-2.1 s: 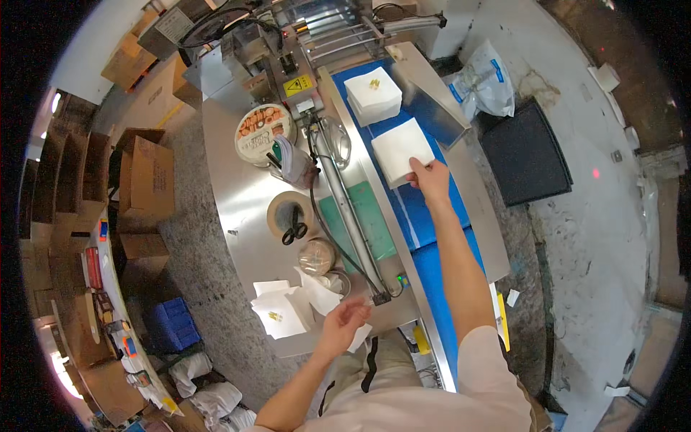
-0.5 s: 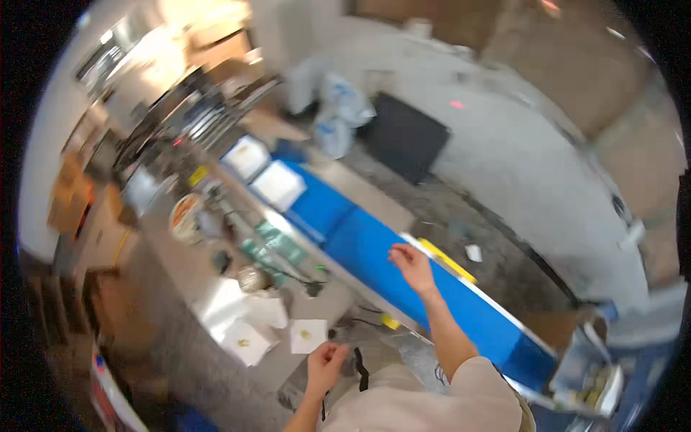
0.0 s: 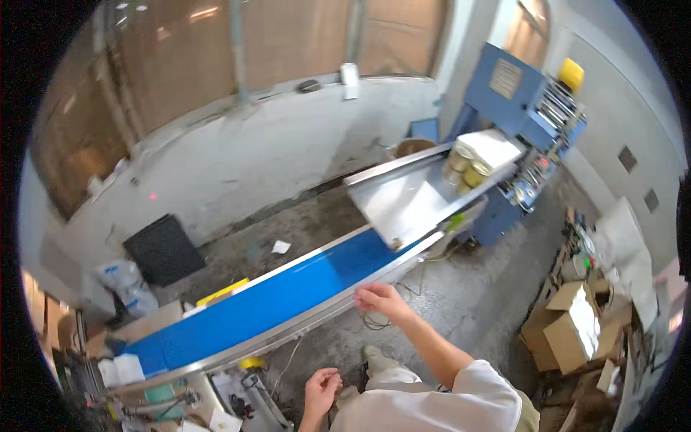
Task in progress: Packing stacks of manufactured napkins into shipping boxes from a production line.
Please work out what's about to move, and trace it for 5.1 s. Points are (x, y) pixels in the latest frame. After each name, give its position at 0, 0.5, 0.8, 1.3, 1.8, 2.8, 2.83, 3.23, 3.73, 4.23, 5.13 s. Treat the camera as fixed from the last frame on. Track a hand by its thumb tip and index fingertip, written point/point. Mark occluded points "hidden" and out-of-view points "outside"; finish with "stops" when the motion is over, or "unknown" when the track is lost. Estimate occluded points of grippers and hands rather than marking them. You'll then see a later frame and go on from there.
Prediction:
yellow tape-wrapped cylindrical weight: (476, 174) (476, 174) (476, 174) (476, 174) (474, 174) (515, 182) (514, 181) (489, 166) stops
olive tape-wrapped cylindrical weight: (461, 159) (461, 159) (461, 159) (460, 156) (459, 153) (459, 153) (459, 153) (459, 153) (459, 153) (463, 153) (481, 143)
white napkin stack with gold logo: hidden hidden hidden hidden (480, 165) (489, 158) (489, 159) (458, 176) (446, 177) stops
left hand: (339, 377)/(337, 371) (461, 291)/(459, 295) (478, 201)/(475, 203) (456, 153)/(453, 159) (443, 177)/(436, 183) (485, 167)/(470, 161) (483, 168)/(469, 162) (447, 190)/(433, 185) (405, 189)/(392, 185) (459, 138)/(440, 141) (442, 135)/(440, 136)
right hand: (365, 291)/(359, 294) (490, 267)/(483, 267) (513, 254)/(508, 254) (508, 206)/(505, 206) (479, 179)/(468, 167) (521, 178)/(507, 177) (520, 177)/(506, 175) (494, 172)/(487, 155) (476, 170)/(469, 156) (459, 179)/(453, 161) (463, 182)/(455, 162)

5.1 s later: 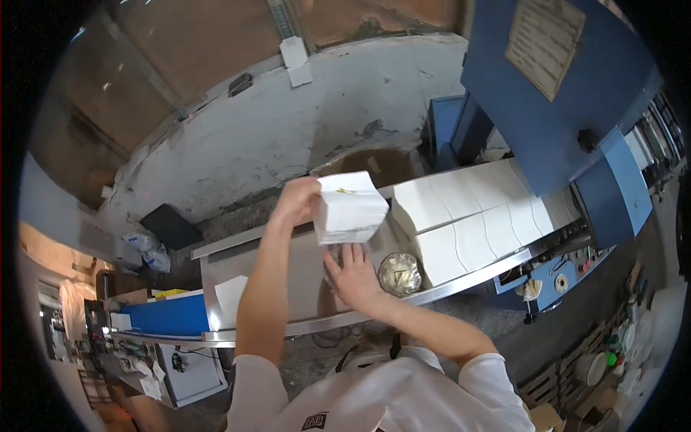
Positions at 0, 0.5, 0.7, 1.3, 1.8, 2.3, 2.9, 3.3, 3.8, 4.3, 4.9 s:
olive tape-wrapped cylindrical weight: (348, 248) (381, 225) stops
white folded napkin stack: (350, 207) (301, 271) (313, 264) (301, 246) (306, 237) (310, 229) (305, 241) (302, 244) (304, 241) (303, 242) (303, 263)
left hand: (322, 188)/(326, 188) (302, 248)/(293, 236) (308, 250)/(294, 241) (299, 208)/(315, 221) (306, 203)/(320, 215) (307, 202)/(318, 211) (304, 205)/(314, 219) (304, 218)/(312, 225) (307, 223)/(314, 224) (302, 220)/(311, 228) (285, 260)/(301, 258)
right hand: (340, 285)/(332, 250) (350, 240)/(350, 216) (323, 239)/(323, 247) (318, 190)/(309, 226) (328, 183)/(315, 214) (328, 178)/(313, 203) (303, 204)/(304, 221) (302, 206)/(302, 221) (309, 202)/(307, 217) (305, 210)/(306, 226) (293, 255)/(325, 221)

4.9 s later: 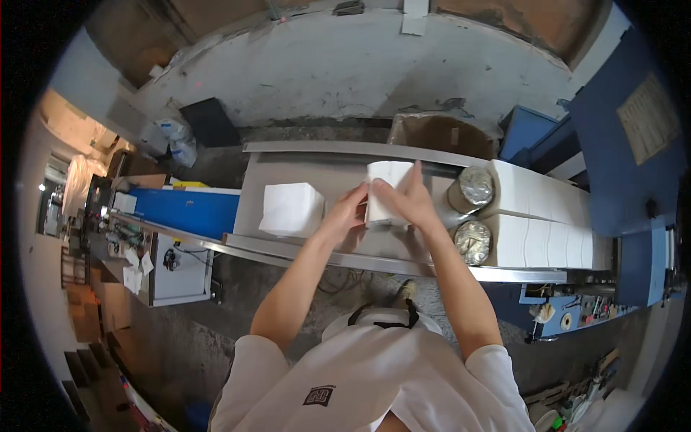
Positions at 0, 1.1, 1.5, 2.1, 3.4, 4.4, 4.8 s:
white napkin stack with gold logo: (292, 210) (316, 198) (318, 199) (305, 236) (348, 175) (345, 177) (314, 188)
white folded napkin stack: (389, 193) (389, 189) (387, 190) (381, 199) (394, 171) stops
left hand: (366, 184)/(379, 189) (318, 223)/(294, 197) (315, 221)/(291, 193) (291, 235)/(295, 207) (348, 211)/(334, 178) (355, 210)/(338, 183) (311, 200)/(313, 185)
right hand: (384, 181)/(419, 163) (387, 198)/(423, 159) (387, 198)/(424, 159) (398, 193)/(409, 152) (356, 217)/(386, 173) (382, 211)/(397, 174) (407, 198)/(420, 167)

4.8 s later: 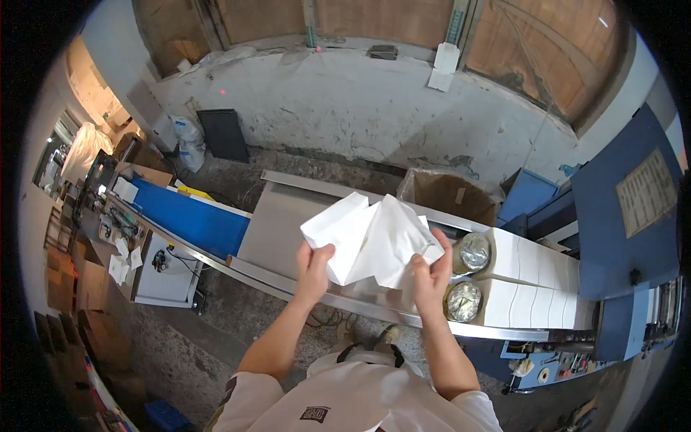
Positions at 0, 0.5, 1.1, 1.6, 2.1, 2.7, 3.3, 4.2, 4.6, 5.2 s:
white napkin stack with gold logo: (337, 234) (286, 236) stops
white folded napkin stack: (423, 240) (423, 240) (423, 240) (423, 240) (423, 240) (423, 240) (406, 249) (398, 226) (394, 226) (403, 272)
smudged white napkin bundle: (399, 242) (410, 238) (327, 255) (336, 248) (341, 249) (339, 258) (336, 237) (295, 225) (288, 224) (401, 341)
small bunch of crumpled napkins: hidden hidden hidden (401, 236) (408, 217) (349, 237) hidden hidden hidden hidden
left hand: (331, 245)/(335, 231) (268, 226)/(268, 219) (329, 249)/(325, 244) (338, 243)/(334, 239) (340, 243)/(335, 239) (336, 240)/(345, 241) (328, 240)/(329, 233) (274, 230)/(288, 223) (265, 232)/(279, 225) (374, 336)/(397, 323)
right hand: (421, 258)/(436, 231) (444, 251)/(448, 227) (414, 270)/(420, 241) (418, 259)/(411, 237) (429, 244)/(429, 223) (367, 263)/(362, 245) (409, 243)/(433, 228) (419, 215)/(421, 210) (409, 229)/(414, 220) (440, 360)/(457, 339)

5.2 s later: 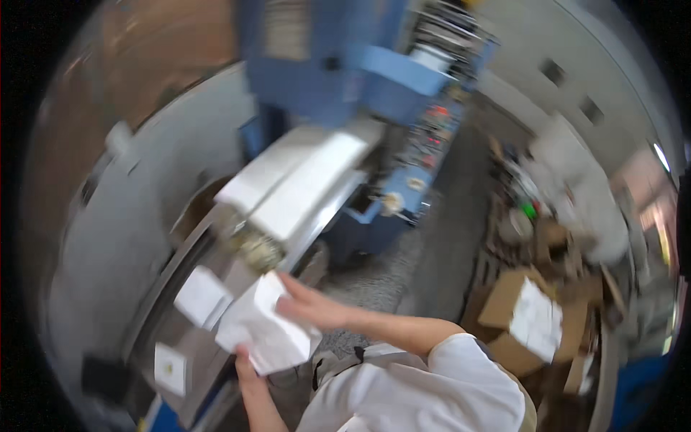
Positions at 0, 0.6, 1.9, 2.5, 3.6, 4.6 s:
smudged white napkin bundle: (268, 325) (482, 325) (553, 353) (560, 314) (559, 323) hidden
left hand: (247, 348)/(256, 321) (482, 333)/(480, 319) (558, 323)/(556, 325) (546, 330)/(549, 324) (550, 334)/(546, 334) outside
right hand: (281, 301)/(284, 274) (504, 333)/(505, 313) (561, 354)/(559, 359) (569, 317)/(581, 316) (554, 329)/(556, 326) (431, 384)/(429, 380)

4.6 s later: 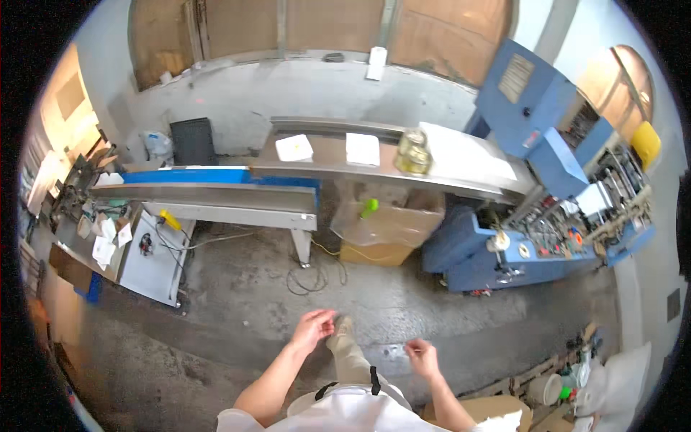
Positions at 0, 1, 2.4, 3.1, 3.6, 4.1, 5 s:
white napkin stack with gold logo: (294, 148) (298, 147) (316, 100) (315, 101) (315, 111) (311, 109) (357, 137)
white folded napkin stack: (363, 149) (350, 134) hidden hidden hidden hidden hidden
loose napkin with gold logo: hidden hidden (354, 132) (346, 118) (346, 118) (346, 118) (371, 127)
crumpled white napkin: hidden hidden hidden (327, 124) (376, 105) hidden hidden
left hand: (333, 312)/(336, 314) (302, 160)/(290, 160) (302, 120)/(306, 118) (312, 125)/(315, 123) (302, 123)/(311, 127) (298, 122)/(308, 127) (348, 157)/(341, 154)
right hand: (409, 347)/(411, 345) (364, 154)/(379, 159) (352, 143)/(353, 139) (330, 130)/(331, 127) (379, 111)/(377, 113) (351, 124)/(351, 127) (384, 148)/(384, 147)

